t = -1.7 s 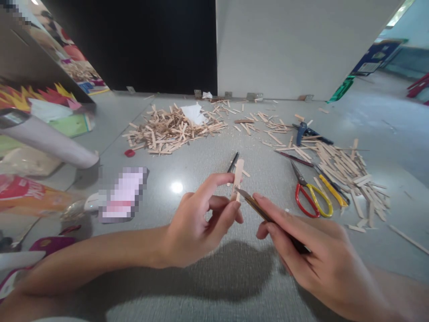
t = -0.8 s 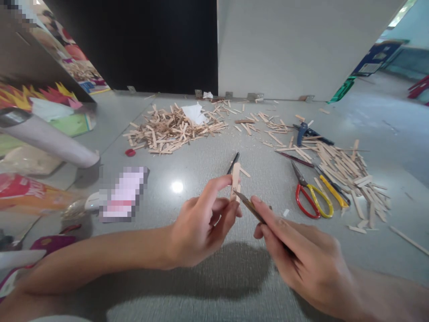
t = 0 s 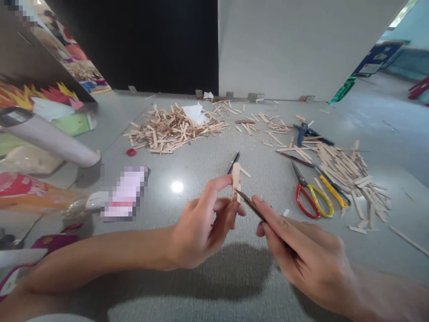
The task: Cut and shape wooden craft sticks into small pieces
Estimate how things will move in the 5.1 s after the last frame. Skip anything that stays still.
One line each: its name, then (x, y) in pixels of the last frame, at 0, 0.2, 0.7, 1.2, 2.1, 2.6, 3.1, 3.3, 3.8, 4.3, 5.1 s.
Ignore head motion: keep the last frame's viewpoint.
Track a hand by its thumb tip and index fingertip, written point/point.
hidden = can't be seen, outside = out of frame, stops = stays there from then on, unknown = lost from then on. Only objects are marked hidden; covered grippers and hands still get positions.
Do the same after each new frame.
yellow utility knife: (257, 212) (257, 211) (251, 206) (249, 200) (274, 183) (272, 191) (266, 198) (266, 197) (265, 199) (265, 197) (276, 191)
notched wooden craft stick: (236, 182) (235, 183) (235, 181) (232, 174) (254, 208) (254, 206) (253, 209) (253, 210) (252, 212) (251, 211) (252, 205)
left hand: (234, 203)/(240, 186) (235, 200)/(239, 184) (234, 198)/(238, 184) (243, 188)/(240, 182) (249, 212)/(258, 203) (245, 211)/(259, 202) (246, 218)/(263, 205) (247, 217)/(264, 206) (245, 218)/(265, 209) (238, 217)/(262, 205) (244, 209)/(254, 203)
right hand: (273, 228)/(259, 191) (268, 227)/(249, 192) (259, 220)/(242, 193) (253, 208)/(233, 189) (257, 194)/(264, 200) (258, 200)/(263, 209) (256, 208)/(262, 220) (256, 206)/(263, 219) (255, 208)/(262, 219) (252, 207)/(259, 217) (259, 201)/(263, 209)

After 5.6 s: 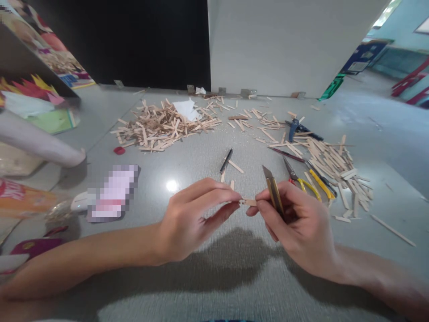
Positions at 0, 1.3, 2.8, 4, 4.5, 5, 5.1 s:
yellow utility knife: (273, 191) (278, 197) (245, 203) (245, 198) (243, 194) stops
notched wooden craft stick: (244, 202) (246, 205) (233, 178) (229, 175) (228, 174) stops
left hand: (235, 201)/(241, 203) (229, 212)/(237, 207) (231, 196)/(229, 216) (234, 193)/(227, 202) (232, 188)/(230, 199) (233, 181)/(230, 194) (233, 182)/(230, 195)
right hand: (255, 200)/(259, 206) (256, 208)/(260, 213) (253, 216)/(237, 191) (247, 205)/(231, 186) (243, 200)/(230, 184) (243, 194)/(231, 181) (243, 196)/(231, 182)

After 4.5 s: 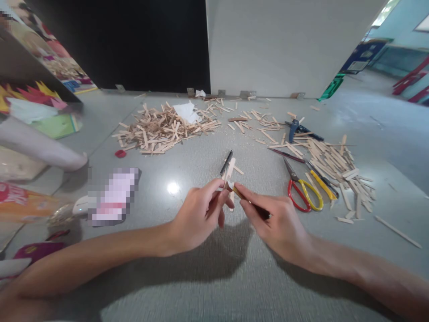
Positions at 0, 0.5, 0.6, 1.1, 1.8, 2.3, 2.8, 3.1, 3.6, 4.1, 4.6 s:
yellow utility knife: (243, 196) (243, 192) (242, 194) (241, 191) (258, 188) (258, 188) (264, 179) (280, 181) (289, 184) (266, 181) (264, 186)
notched wooden craft stick: (228, 176) (227, 175) (227, 174) (228, 173) (225, 177) (224, 175) (226, 171) (243, 190) (246, 194) (243, 207) (241, 219)
left hand: (232, 190)/(230, 201) (233, 184)/(230, 197) (233, 184)/(230, 197) (231, 183)/(231, 196) (213, 180)/(222, 193) (216, 178)/(224, 191) (218, 181)/(226, 183) (219, 192)/(241, 189) (226, 198)/(247, 192) (241, 206)/(247, 209) (241, 213)/(242, 222)
right hand: (243, 202)/(230, 186) (243, 197)/(231, 183) (243, 198)/(231, 184) (243, 197)/(231, 182) (259, 192)/(244, 173) (259, 194)/(244, 176) (263, 188)/(251, 175) (258, 190)/(260, 191) (260, 192)/(261, 196) (249, 193)/(260, 205) (246, 200)/(254, 204)

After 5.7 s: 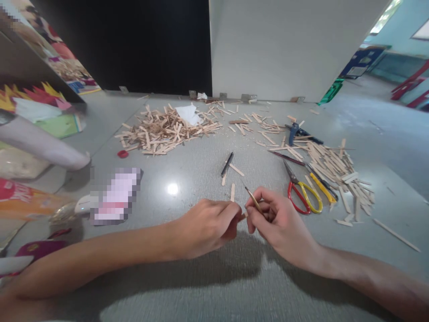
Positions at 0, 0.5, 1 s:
yellow utility knife: (254, 199) (251, 202) (269, 185)
notched wooden craft stick: (243, 216) (239, 217) (239, 205)
left hand: (228, 219)/(233, 228) (232, 214)/(228, 218) (229, 191)/(219, 204)
right hand: (242, 210)/(249, 216) (241, 215)/(249, 219) (251, 194)/(257, 201)

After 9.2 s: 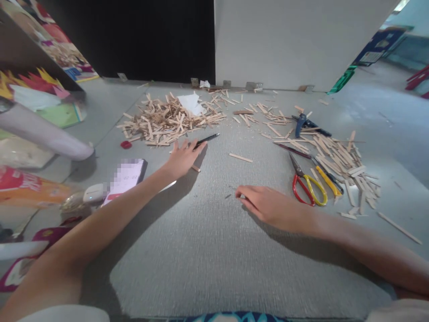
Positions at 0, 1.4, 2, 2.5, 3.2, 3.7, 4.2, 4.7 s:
yellow utility knife: (194, 168) (190, 150) stops
black pen: (206, 140) (192, 136) stops
plain wooden craft stick: (241, 157) (241, 157) (241, 157) (241, 157) (241, 157) (240, 147) (245, 166) (245, 165)
left hand: (193, 162)/(206, 142) (191, 170)/(200, 156) (184, 166)/(195, 159) (188, 170)/(198, 154) stops
right hand: (242, 200)/(236, 204) (244, 160)/(240, 164) (215, 155)/(213, 162) (240, 166)/(237, 169) (254, 144)/(258, 145) (244, 152)/(240, 156) (250, 159)/(244, 158) (251, 164)/(251, 168)

